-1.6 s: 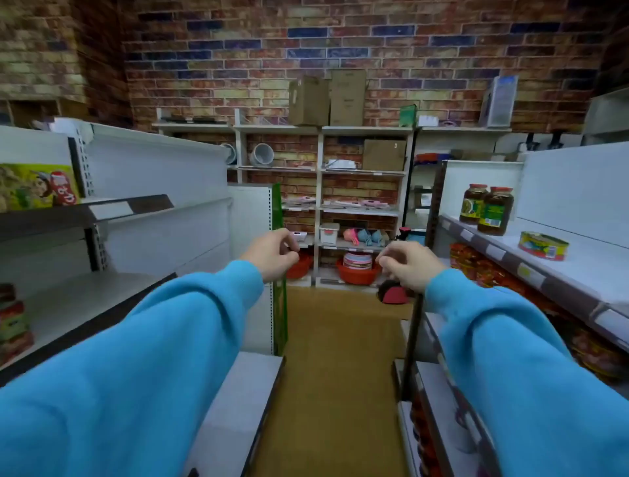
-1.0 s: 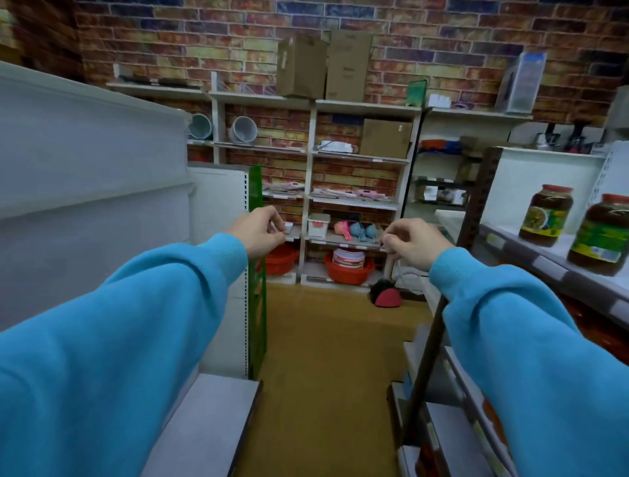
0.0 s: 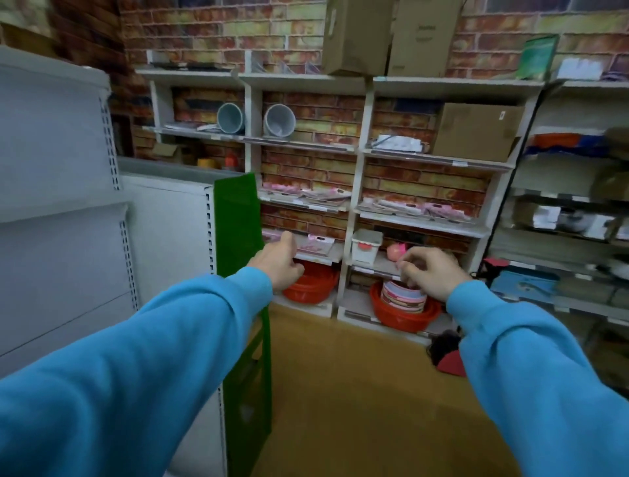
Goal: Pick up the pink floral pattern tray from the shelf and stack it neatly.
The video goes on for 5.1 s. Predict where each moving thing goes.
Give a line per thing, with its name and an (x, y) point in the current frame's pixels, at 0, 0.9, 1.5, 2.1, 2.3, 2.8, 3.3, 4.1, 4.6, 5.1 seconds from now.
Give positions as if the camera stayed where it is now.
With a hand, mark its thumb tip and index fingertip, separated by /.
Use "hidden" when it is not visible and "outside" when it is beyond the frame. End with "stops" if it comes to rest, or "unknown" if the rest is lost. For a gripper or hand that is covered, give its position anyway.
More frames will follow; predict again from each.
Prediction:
left hand: (302, 268)/(293, 253) (382, 208)/(375, 201) (411, 199)/(411, 196) (430, 195)/(428, 193) (435, 199)/(433, 194) (435, 209)/(428, 207) (434, 213)/(428, 208) stops
right hand: (401, 264)/(398, 271) (420, 211)/(424, 215) (443, 199)/(444, 202) (449, 196)/(449, 198) (456, 200)/(459, 202) (464, 210)/(467, 210) (466, 218)/(468, 218) (466, 217)/(470, 221) stops

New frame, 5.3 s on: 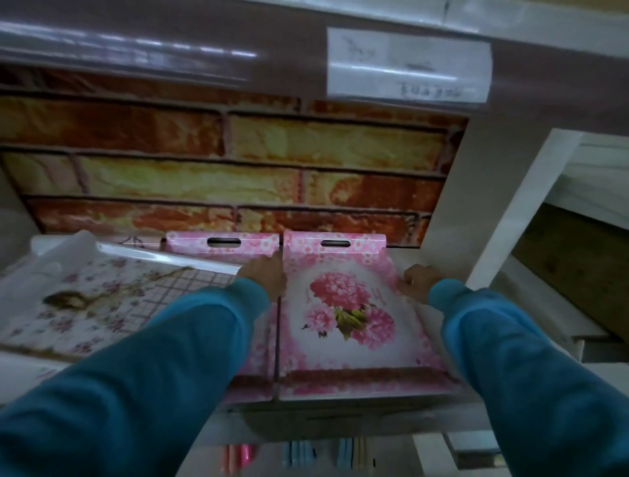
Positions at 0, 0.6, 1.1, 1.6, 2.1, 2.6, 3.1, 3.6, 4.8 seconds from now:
white plaid floral tray: (123, 300) (145, 317) (142, 323) (185, 303) (322, 302) (353, 316) (354, 318) (346, 306) (346, 306)
pink peony tray: (246, 329) (246, 329) (246, 329) (246, 329) (246, 329) (246, 329) (246, 329) (246, 329) (203, 313)
left hand: (279, 271)/(272, 255) (46, 314)/(12, 294) (17, 346)/(8, 341) (70, 277)/(60, 273) (256, 249)/(250, 244) (287, 262)/(279, 256) (289, 266)/(284, 259) (248, 262)/(239, 256) (139, 291)/(145, 274)
right hand: (393, 283)/(409, 292) (207, 265)/(210, 264) (201, 262)/(197, 260) (261, 253)/(254, 253) (396, 276)/(395, 272) (415, 301)/(416, 296) (411, 301)/(414, 300) (358, 264)/(358, 260) (269, 284)/(274, 266)

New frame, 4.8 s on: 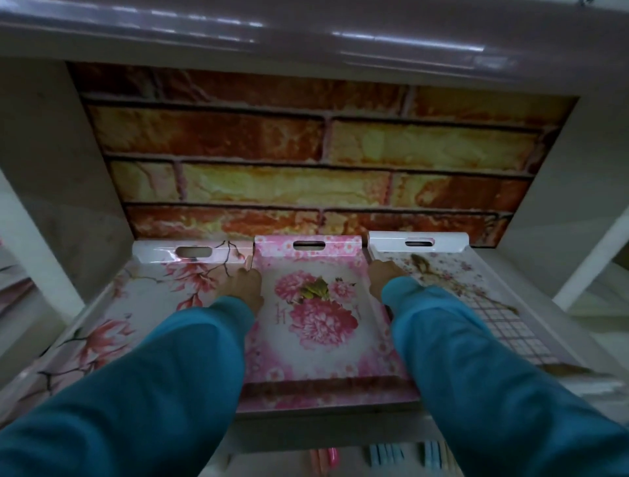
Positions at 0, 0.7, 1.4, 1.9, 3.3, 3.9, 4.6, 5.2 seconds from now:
pink peony tray: (319, 315) (311, 315) (322, 310) (397, 276) (446, 292) stops
white magnolia branch tray: (147, 310) (147, 310) (147, 310) (147, 310) (147, 310) (147, 310) (176, 331) (344, 286)
left hand: (250, 294)/(249, 278) (243, 297)/(244, 281) (251, 286)/(252, 256) (322, 245)/(309, 217) (383, 273)/(369, 267) (158, 280)/(152, 265) (79, 321)/(66, 315) (282, 274)/(274, 280)
right hand: (376, 286)/(373, 267) (369, 293)/(370, 276) (381, 280)/(387, 272) (460, 244)/(459, 246) (505, 281)/(505, 275) (301, 277)/(304, 280) (227, 294)/(245, 301) (410, 250)/(423, 259)

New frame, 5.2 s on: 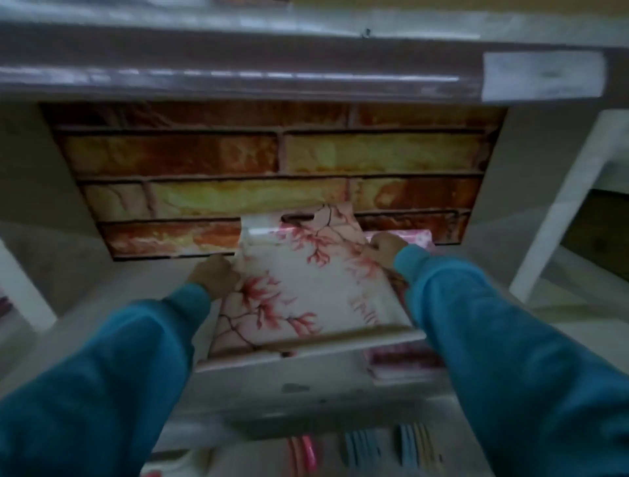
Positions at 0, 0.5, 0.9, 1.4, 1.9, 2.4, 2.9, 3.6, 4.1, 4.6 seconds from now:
white magnolia branch tray: (305, 288) (409, 302) (411, 303) (414, 283) stops
left hand: (236, 279)/(229, 285) (350, 286)/(336, 281) (353, 285)/(339, 285) (303, 296)/(295, 299) outside outside outside outside outside outside
right hand: (358, 249)/(374, 257) (460, 269)/(470, 277) (455, 271)/(463, 280) (426, 253)/(445, 265) (35, 345)/(72, 350) outside outside outside outside outside

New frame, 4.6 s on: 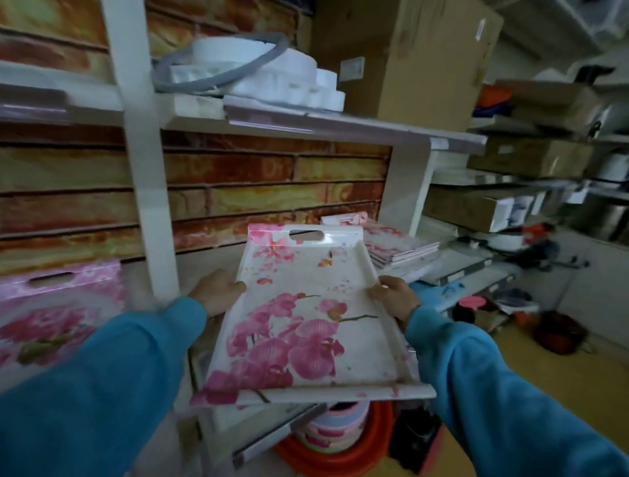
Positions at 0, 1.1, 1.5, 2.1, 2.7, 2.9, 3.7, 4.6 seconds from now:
white tray with pink orchids: (307, 317) (374, 238) (372, 244) (379, 249) (376, 236) (376, 236) hidden hidden
pink peony tray: (83, 351) (83, 351) (83, 351) (83, 351) (83, 351) (83, 351) (49, 347) (41, 421)
left hand: (244, 284)/(241, 295) (349, 226)/(351, 225) (347, 232)/(339, 233) (355, 236)/(345, 241) (316, 240)/(311, 248) (253, 264)/(247, 271) outside outside
right hand: (370, 290)/(364, 289) (397, 221)/(396, 223) (389, 225)/(386, 228) (392, 228)/(388, 230) (371, 211)/(369, 214) (294, 241)/(293, 246) (108, 303)/(122, 289) (141, 332)/(142, 325)

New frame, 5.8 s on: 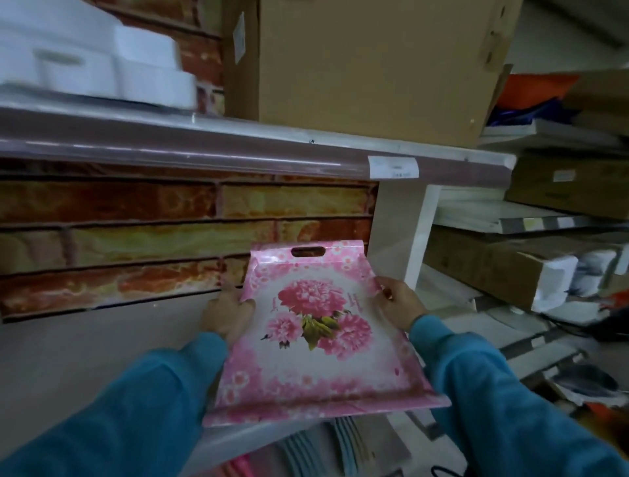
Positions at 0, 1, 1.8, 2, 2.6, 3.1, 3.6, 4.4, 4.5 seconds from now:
pink peony tray: (316, 329) (349, 306) (299, 302) hidden hidden hidden hidden hidden hidden
left hand: (248, 301)/(236, 291) (289, 304)/(276, 304) outside unknown
right hand: (377, 293)/(367, 284) (367, 287)/(357, 281) (137, 387)/(151, 396) outside outside outside outside outside outside

